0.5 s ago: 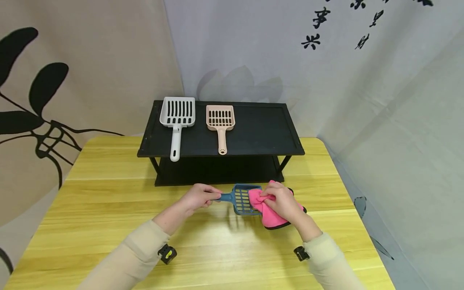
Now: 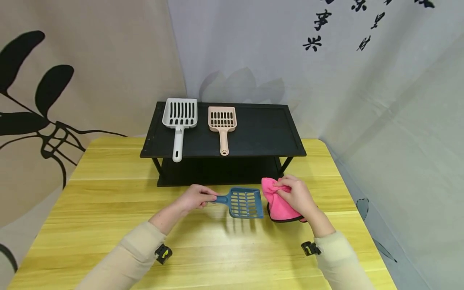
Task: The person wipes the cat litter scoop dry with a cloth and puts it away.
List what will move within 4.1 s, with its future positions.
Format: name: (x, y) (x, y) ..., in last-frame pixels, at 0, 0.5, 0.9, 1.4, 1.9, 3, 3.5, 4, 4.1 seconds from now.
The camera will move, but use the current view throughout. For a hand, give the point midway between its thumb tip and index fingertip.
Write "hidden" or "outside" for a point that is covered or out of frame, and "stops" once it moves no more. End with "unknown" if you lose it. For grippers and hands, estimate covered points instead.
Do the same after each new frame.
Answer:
blue litter scoop: (240, 202) (245, 207) (244, 205) (236, 198) (230, 187) (236, 191) (234, 191) (240, 210) (240, 210)
pink cloth with black trim: (281, 201) (261, 204) (271, 203) (287, 206) (270, 202) (262, 200) (276, 196) (269, 196) (267, 197)
left hand: (214, 197) (222, 200) (220, 198) (208, 195) (203, 191) (210, 195) (208, 192) (217, 201) (218, 202)
right hand: (269, 190) (243, 194) (252, 194) (269, 193) (263, 185) (260, 181) (273, 178) (256, 180) (253, 182)

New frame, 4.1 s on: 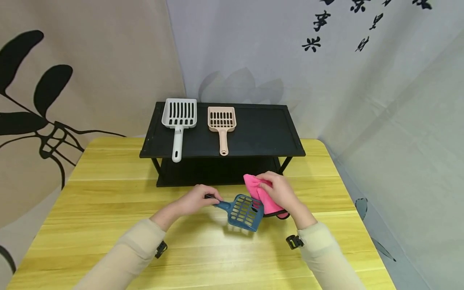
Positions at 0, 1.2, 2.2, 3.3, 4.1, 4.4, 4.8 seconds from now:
blue litter scoop: (240, 210) (246, 216) (242, 213) (243, 191) (261, 158) (260, 150) (257, 140)
pink cloth with black trim: (266, 197) (251, 202) (264, 206) (296, 206) (300, 208) stops
left hand: (217, 202) (217, 202) (212, 201) (212, 190) (233, 169) (236, 162) (242, 157)
right hand: (253, 182) (247, 186) (256, 189) (299, 183) (305, 186) stops

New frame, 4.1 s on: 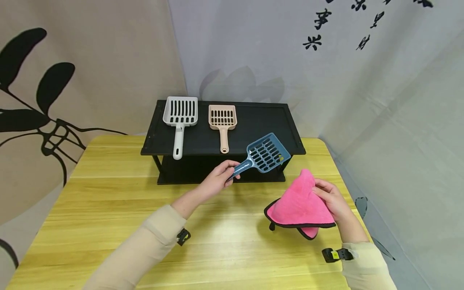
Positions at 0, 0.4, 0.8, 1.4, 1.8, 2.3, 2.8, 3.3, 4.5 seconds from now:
blue litter scoop: (262, 156) (261, 148) (257, 139) (258, 138) (260, 134) (262, 130) (262, 126) (261, 122) (262, 121)
pink cloth with black trim: (300, 206) (300, 207) (300, 207) (304, 208) (310, 213) (311, 213) (311, 213) (311, 213) hidden
left hand: (233, 167) (237, 160) (243, 155) (240, 164) (250, 167) (260, 161) (265, 160) (265, 159) unknown
right hand: (305, 184) (304, 185) (305, 185) (310, 187) (314, 191) stops

